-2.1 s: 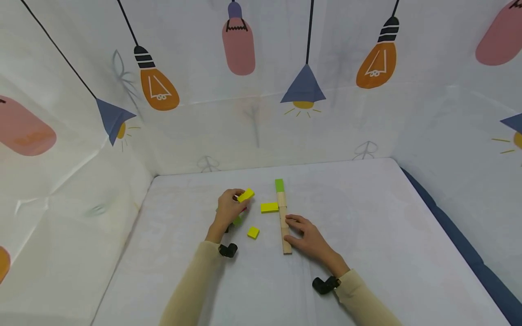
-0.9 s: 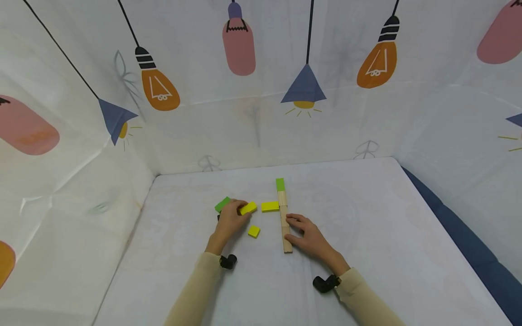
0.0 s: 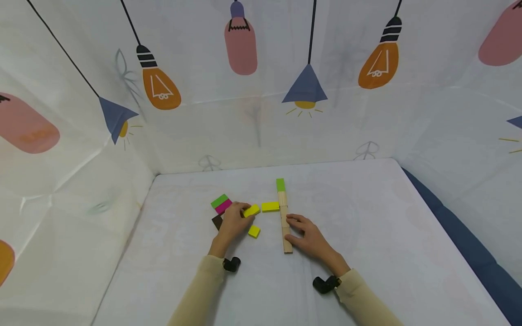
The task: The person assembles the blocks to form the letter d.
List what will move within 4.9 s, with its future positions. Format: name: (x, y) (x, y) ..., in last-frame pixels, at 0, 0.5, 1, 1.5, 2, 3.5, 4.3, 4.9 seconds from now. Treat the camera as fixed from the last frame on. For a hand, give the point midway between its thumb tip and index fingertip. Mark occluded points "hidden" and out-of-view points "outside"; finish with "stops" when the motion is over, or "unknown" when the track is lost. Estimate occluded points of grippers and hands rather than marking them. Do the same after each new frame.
small yellow square block: (254, 232) (254, 232) (254, 232) (254, 232) (256, 233) (202, 231) stops
dark brown rectangular block: (217, 221) (217, 221) (217, 221) (217, 221) (217, 221) (217, 221) (220, 224) (219, 233)
left hand: (253, 214) (254, 215) (255, 214) (255, 214) (260, 227) (206, 226) (219, 227) (219, 235)

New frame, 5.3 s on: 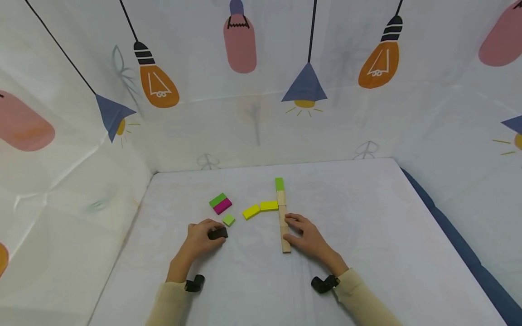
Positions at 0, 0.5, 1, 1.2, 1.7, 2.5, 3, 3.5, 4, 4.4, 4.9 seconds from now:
dark brown rectangular block: (218, 233) (220, 230) (232, 229) (234, 227) (230, 219) (237, 220) (238, 221) (238, 221) (238, 221) stops
left hand: (223, 236) (225, 231) (237, 230) (238, 228) (234, 220) (240, 222) (242, 221) (242, 221) (242, 221) (237, 218) (222, 209)

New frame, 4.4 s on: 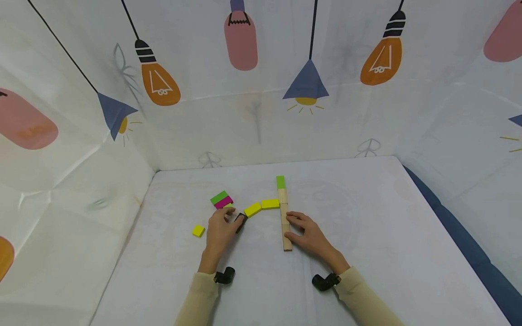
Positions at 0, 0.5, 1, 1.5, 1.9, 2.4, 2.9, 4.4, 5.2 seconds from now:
green rectangular block: (219, 197) (219, 197) (219, 197) (219, 197) (217, 196) (217, 195) (215, 195) (236, 237) (237, 245)
left hand: (239, 216) (224, 207) (216, 200) (216, 199) (212, 198) (215, 198) (213, 198) (236, 241) (234, 248)

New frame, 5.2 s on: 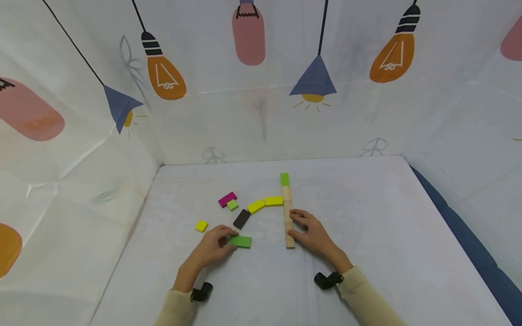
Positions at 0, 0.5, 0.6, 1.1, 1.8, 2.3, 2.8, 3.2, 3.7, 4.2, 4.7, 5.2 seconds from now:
magenta rectangular block: (228, 199) (228, 199) (228, 199) (228, 199) (228, 199) (228, 199) (228, 199) (228, 199) (225, 200) (225, 201) (245, 223) (253, 239)
left hand: (237, 245) (238, 240) (238, 239) (239, 236) (238, 239) (238, 239) (226, 216) (223, 199) (221, 203) (221, 205) (242, 228) (251, 244)

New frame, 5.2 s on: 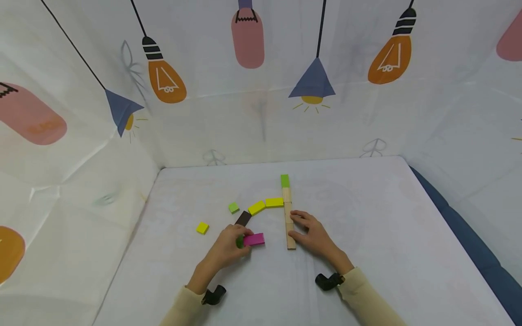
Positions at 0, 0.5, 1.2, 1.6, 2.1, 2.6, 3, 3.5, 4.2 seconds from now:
magenta rectangular block: (254, 240) (259, 247) (259, 251) stops
left hand: (251, 245) (256, 252) (258, 256) (258, 256) (253, 243) (225, 231) (207, 230) (202, 230) (210, 233)

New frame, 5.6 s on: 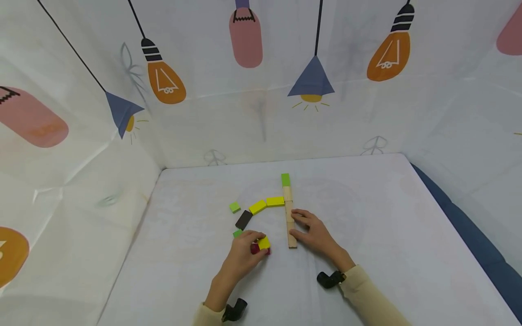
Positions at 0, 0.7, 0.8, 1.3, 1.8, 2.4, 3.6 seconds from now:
small yellow square block: (263, 244) (276, 246) stops
left hand: (268, 247) (280, 249) (280, 249) (278, 250) (270, 236) (239, 208) (233, 204)

